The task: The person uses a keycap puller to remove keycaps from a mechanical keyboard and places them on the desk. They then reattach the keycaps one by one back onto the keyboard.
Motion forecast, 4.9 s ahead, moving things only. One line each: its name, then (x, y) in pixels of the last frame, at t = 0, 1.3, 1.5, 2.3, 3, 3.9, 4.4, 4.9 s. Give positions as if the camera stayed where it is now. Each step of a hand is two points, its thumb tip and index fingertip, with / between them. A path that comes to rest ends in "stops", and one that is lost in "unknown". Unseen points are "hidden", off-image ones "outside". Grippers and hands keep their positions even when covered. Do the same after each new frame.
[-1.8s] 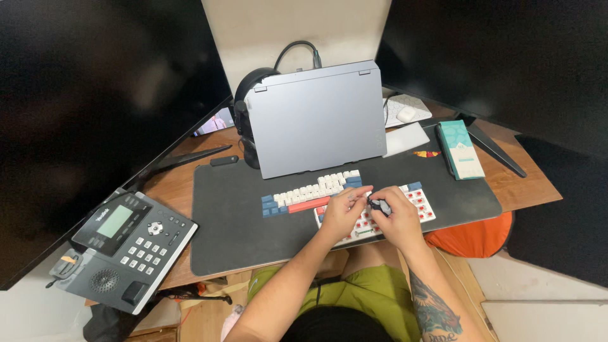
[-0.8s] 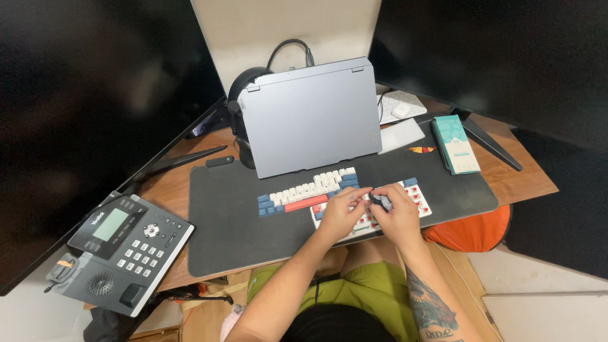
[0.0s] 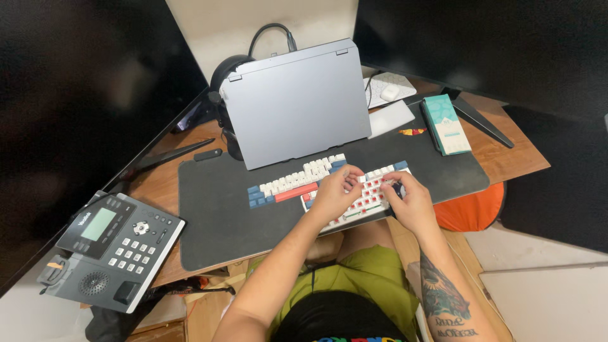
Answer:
dark navy cleaning cloth: (398, 190) (377, 196) (380, 195) (321, 167) (321, 172) (325, 171) (334, 177) (342, 181)
white keycap: hidden hidden hidden hidden hidden (302, 161) (325, 166) (330, 176)
left hand: (362, 186)/(360, 175) (362, 194)/(359, 184) (365, 198)/(359, 183) (302, 163)/(300, 163) (306, 166)/(303, 166) (303, 165)/(299, 159) (323, 174)/(321, 163) (330, 182)/(328, 170)
right hand: (385, 186)/(387, 179) (370, 195)/(363, 188) (370, 194)/(365, 188) (310, 166)/(311, 147) (311, 170)/(311, 156) (318, 167)/(324, 154) (335, 166)/(335, 158) (337, 173)/(339, 167)

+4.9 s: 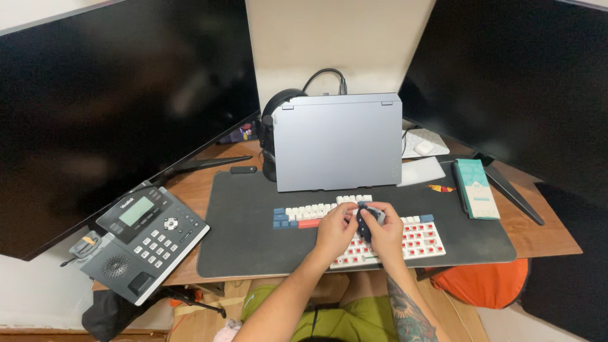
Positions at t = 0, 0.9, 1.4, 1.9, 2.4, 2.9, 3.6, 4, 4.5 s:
dark navy cleaning cloth: (367, 219) (383, 212) (377, 216) (374, 227) stops
left hand: (356, 218)/(355, 206) (361, 227)/(361, 216) (360, 224)/(358, 213) (359, 225)/(358, 214) stops
right hand: (364, 211)/(366, 205) (395, 205)/(402, 203) (371, 216)/(379, 203) (365, 223)/(369, 217) (365, 223)/(370, 215) (364, 223)/(368, 219) (366, 221)/(370, 219) (364, 226)/(368, 223) (368, 222)/(370, 222)

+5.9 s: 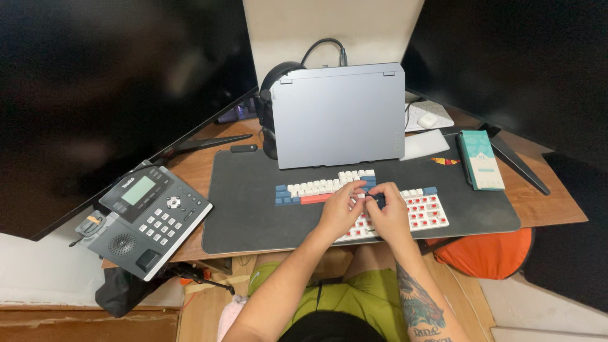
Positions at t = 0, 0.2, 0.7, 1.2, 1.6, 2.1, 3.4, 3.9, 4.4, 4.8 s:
dark navy cleaning cloth: (378, 199) (373, 202) (376, 200) (377, 202) (382, 202) (386, 206) (392, 204) (388, 206) stops
white keycap: (361, 196) (359, 197) (360, 196) (361, 194) (369, 188) (372, 194) (374, 199) (372, 203) stops
left hand: (362, 201)/(362, 183) (360, 200)/(363, 181) (362, 201)/(363, 184) (361, 199)/(365, 187) (366, 193)/(368, 184) (370, 197)/(375, 189) (377, 207)/(376, 197) (376, 209)/(376, 197) stops
right hand: (368, 196)/(372, 192) (365, 200)/(368, 195) (367, 199)/(370, 196) (367, 200)/(371, 195) (373, 198)/(382, 192) (376, 202)/(383, 196) (383, 201)/(386, 195) (378, 205)/(383, 184) (374, 208)/(377, 182) (377, 204)/(382, 179)

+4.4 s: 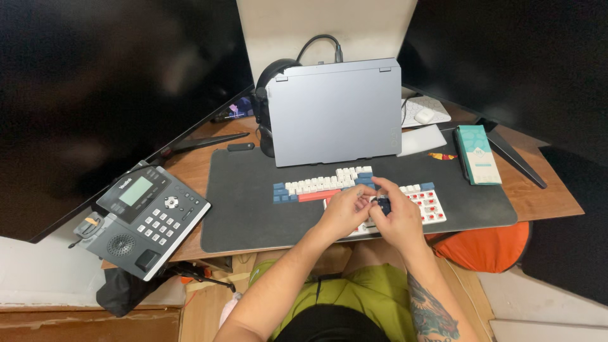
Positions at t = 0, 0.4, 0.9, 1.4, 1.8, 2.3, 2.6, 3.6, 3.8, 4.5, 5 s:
dark navy cleaning cloth: (383, 204) (386, 204) (405, 206) (435, 204) (419, 209) (413, 212) (411, 211) (404, 208) (403, 205) (368, 181) (368, 180)
white keycap: (371, 199) (372, 201) (387, 199) (390, 188) (400, 194) hidden hidden hidden hidden hidden hidden
left hand: (375, 206)/(374, 196) (375, 207)/(375, 198) (385, 204)/(387, 194) (391, 193)/(390, 185) (400, 200)/(400, 191) (397, 205)/(397, 189) (396, 205)/(395, 194) (392, 214)/(391, 198) (382, 209)/(381, 197) (341, 165)/(340, 166) (338, 168)/(337, 165)
right hand: (373, 204)/(376, 178) (376, 201)/(382, 175) (395, 204)/(404, 183) (427, 199)/(436, 184) (414, 209)/(410, 196) (410, 208)/(404, 195) (405, 207)/(401, 196) (402, 209)/(398, 200) (398, 205)/(395, 192) (361, 179)/(367, 159) (361, 180)/(365, 161)

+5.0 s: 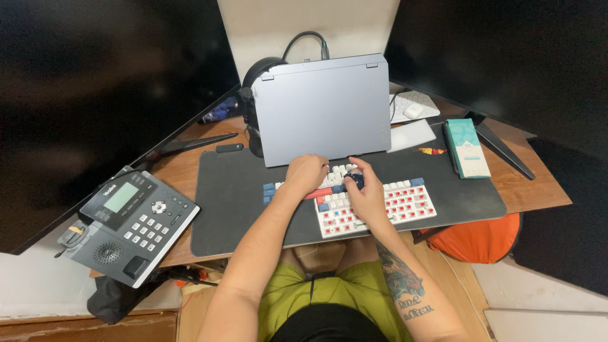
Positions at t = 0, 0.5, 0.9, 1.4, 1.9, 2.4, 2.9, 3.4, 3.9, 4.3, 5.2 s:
dark navy cleaning cloth: (355, 180) (357, 182) (361, 186) (365, 187) (367, 186) (370, 200) (403, 241) (396, 264) (397, 272) (401, 282) (403, 268)
white keycap: hidden (343, 168) (350, 187) (349, 186) (351, 186) (354, 193) (373, 227) (365, 247) (369, 256) (373, 244) (372, 253)
left hand: (326, 168)/(325, 165) (341, 172)/(340, 163) (350, 193)/(350, 183) (349, 193)/(351, 180) (351, 193)/(351, 183) (353, 199)/(354, 187) (370, 238)/(372, 218) (363, 256)/(370, 236) (368, 263)/(374, 242) (369, 257)/(372, 235) (367, 259)/(371, 246)
right hand: (348, 179)/(352, 160) (349, 179)/(352, 166) (365, 181)/(366, 173) (359, 184)/(360, 180) (361, 185)/(366, 171) (364, 201)/(367, 177) (389, 235)/(397, 208) (380, 258)/(385, 231) (380, 262)/(390, 234) (386, 270)/(406, 244) (386, 264)/(401, 239)

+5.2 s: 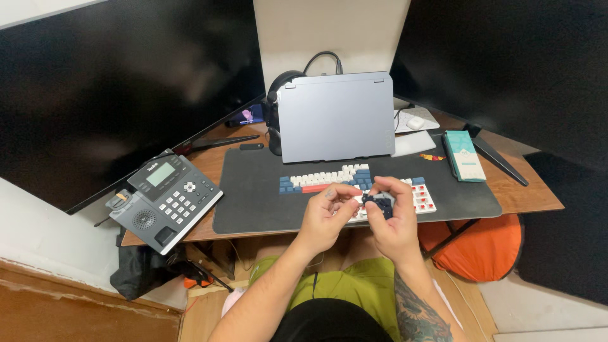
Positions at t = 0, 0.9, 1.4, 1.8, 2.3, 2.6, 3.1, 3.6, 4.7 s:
dark navy cleaning cloth: (381, 205) (375, 210) (373, 205) (370, 205) (373, 204) (373, 206) (371, 214) (376, 208) (362, 213)
white keycap: (359, 199) (362, 193) (354, 201) (353, 197) (351, 196) (355, 203) (353, 201) (357, 202) (348, 206)
right hand: (369, 204)/(379, 181) (363, 206)/(374, 184) (365, 205)/(368, 195) (363, 204)/(366, 195) (365, 202)/(367, 195) (365, 203)/(368, 196) (362, 209)/(366, 203) (367, 203)/(370, 196) (354, 210)/(358, 203)

